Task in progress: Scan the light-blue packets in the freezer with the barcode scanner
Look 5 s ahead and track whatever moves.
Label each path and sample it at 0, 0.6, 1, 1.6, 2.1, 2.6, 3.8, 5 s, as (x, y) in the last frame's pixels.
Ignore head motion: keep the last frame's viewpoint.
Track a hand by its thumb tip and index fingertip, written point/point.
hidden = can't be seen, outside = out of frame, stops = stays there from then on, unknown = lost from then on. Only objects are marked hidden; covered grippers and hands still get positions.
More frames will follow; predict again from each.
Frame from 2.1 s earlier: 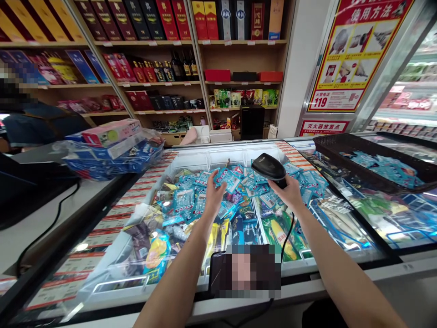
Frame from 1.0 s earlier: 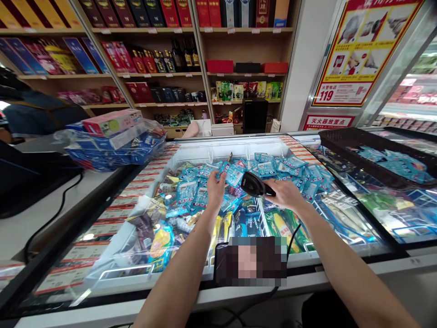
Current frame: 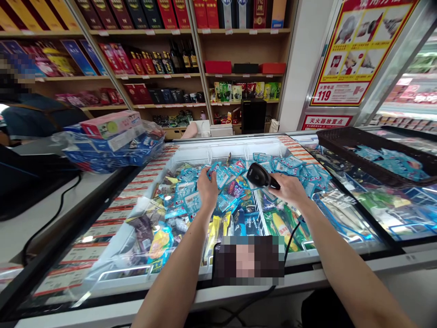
black barcode scanner: (261, 177) (273, 166) (271, 167) (266, 170) (265, 172) (263, 174) (257, 182) (263, 175)
light-blue packet: hidden hidden hidden (242, 185) (236, 184) (232, 175) (233, 174) hidden
left hand: (215, 173)/(212, 168) (233, 184)/(234, 179) (251, 188)/(253, 176) (249, 190)/(241, 179) (236, 185)/(233, 181) (233, 183)/(226, 173) (229, 180)/(226, 171) (230, 187)/(235, 181)
right hand: (270, 187)/(269, 176) (279, 178)/(281, 171) (278, 178)/(279, 171) (275, 182)/(276, 174) (274, 183)/(274, 174) (272, 184)/(272, 175) (267, 191)/(265, 181) (272, 185)/(271, 176)

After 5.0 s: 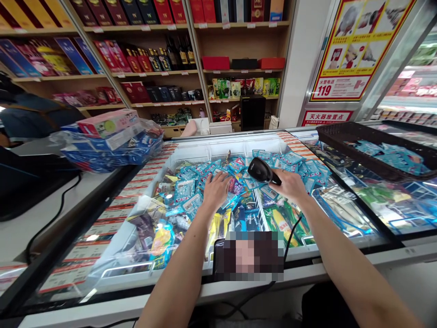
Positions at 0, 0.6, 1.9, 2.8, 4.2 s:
black barcode scanner: (262, 171) (266, 166) (266, 166) (256, 177) (255, 178)
light-blue packet: hidden hidden (240, 179) (235, 171) (234, 171)
left hand: (229, 184)/(234, 178) (223, 180)/(229, 173) (243, 185)/(235, 177) (231, 177)/(229, 167) (230, 177)/(230, 167)

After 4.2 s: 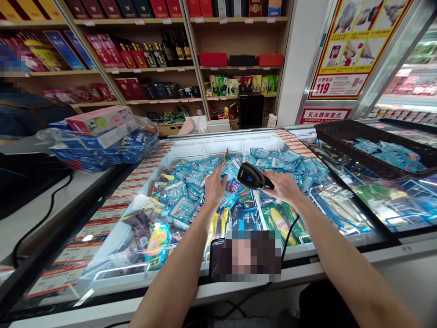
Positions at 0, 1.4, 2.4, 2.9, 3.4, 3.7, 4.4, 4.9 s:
black barcode scanner: (253, 177) (263, 166) (270, 165) (266, 167) (264, 169) (261, 171) (258, 175) (255, 178)
light-blue packet: hidden hidden hidden (241, 176) (239, 179) (238, 178) (232, 174) (232, 172)
left hand: (227, 175)/(227, 166) (212, 180)/(220, 173) (245, 186)/(249, 175) (243, 184)/(240, 176) (240, 182)/(232, 176) (239, 181)/(230, 173) (231, 178)/(224, 171) (231, 178)/(226, 171)
right hand: (263, 186)/(261, 176) (271, 178)/(272, 166) (275, 175)/(279, 169) (273, 177)/(277, 170) (272, 178)/(275, 173) (269, 180)/(272, 174) (265, 185)/(268, 175) (265, 187)/(265, 177)

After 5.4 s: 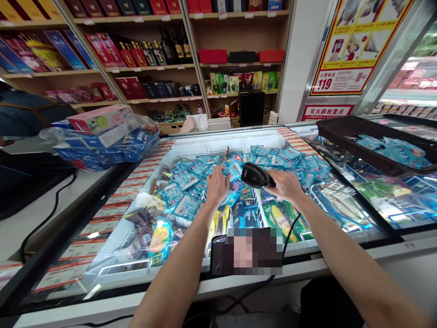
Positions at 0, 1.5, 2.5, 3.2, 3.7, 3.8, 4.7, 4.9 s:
black barcode scanner: (256, 176) (265, 166) (264, 167) (261, 170) (257, 173) stops
left hand: (230, 175)/(227, 169) (221, 176)/(227, 171) (237, 179)/(237, 171) (224, 171)/(218, 166) stops
right hand: (265, 184)/(266, 174) (272, 176)/(275, 167) (271, 177)/(274, 169) (269, 179)/(270, 170) (265, 182)/(267, 172) stops

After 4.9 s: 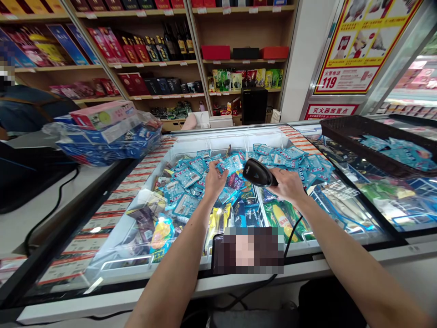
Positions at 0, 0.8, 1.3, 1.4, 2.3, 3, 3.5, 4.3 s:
black barcode scanner: (257, 172) (275, 159) (277, 159) (277, 158) (283, 155) (271, 163) (261, 172) (260, 175)
light-blue packet: (231, 164) (217, 164) hidden hidden hidden hidden hidden hidden
light-blue packet: hidden hidden hidden hidden (251, 178) (241, 176) (235, 169) (235, 168)
left hand: (228, 170)/(221, 164) (220, 171)/(209, 158) (231, 171)/(228, 160) (235, 172)/(235, 161) (250, 189)/(254, 186) (238, 180)/(234, 164) (228, 173)/(226, 172) (230, 173)/(225, 174)
right hand: (266, 182)/(268, 173) (280, 171)/(285, 164) (281, 170)/(287, 164) (282, 170)/(288, 163) (287, 167)/(292, 163) (277, 173)/(282, 166) (271, 181)/(271, 171) (269, 184)/(268, 174)

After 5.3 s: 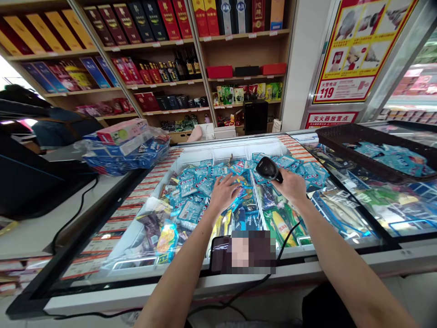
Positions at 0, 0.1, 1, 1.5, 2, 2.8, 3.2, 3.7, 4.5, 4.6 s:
black barcode scanner: (269, 169) (269, 169) (285, 159) (296, 156) (290, 157) (283, 161) (283, 158) (266, 163) (254, 179) (253, 181)
light-blue packet: hidden hidden hidden hidden hidden (243, 175) (240, 181) (228, 176) (223, 171) (225, 171)
left hand: (238, 188)/(242, 181) (238, 188)/(242, 184) (233, 184)/(235, 177) (239, 182)/(242, 174) (262, 156)/(259, 150) (247, 173)/(247, 169) (246, 187)/(241, 177) (227, 175)/(225, 168) (222, 178)/(214, 163) (222, 177)/(212, 162)
right hand: (273, 180)/(279, 174) (274, 179)/(279, 173) (285, 167)/(293, 166) (295, 163)/(299, 165) (289, 165)/(294, 166) (285, 170)/(291, 169) (284, 169)/(291, 167) (271, 172)/(276, 167) (264, 187)/(262, 178) (263, 188)/(261, 179)

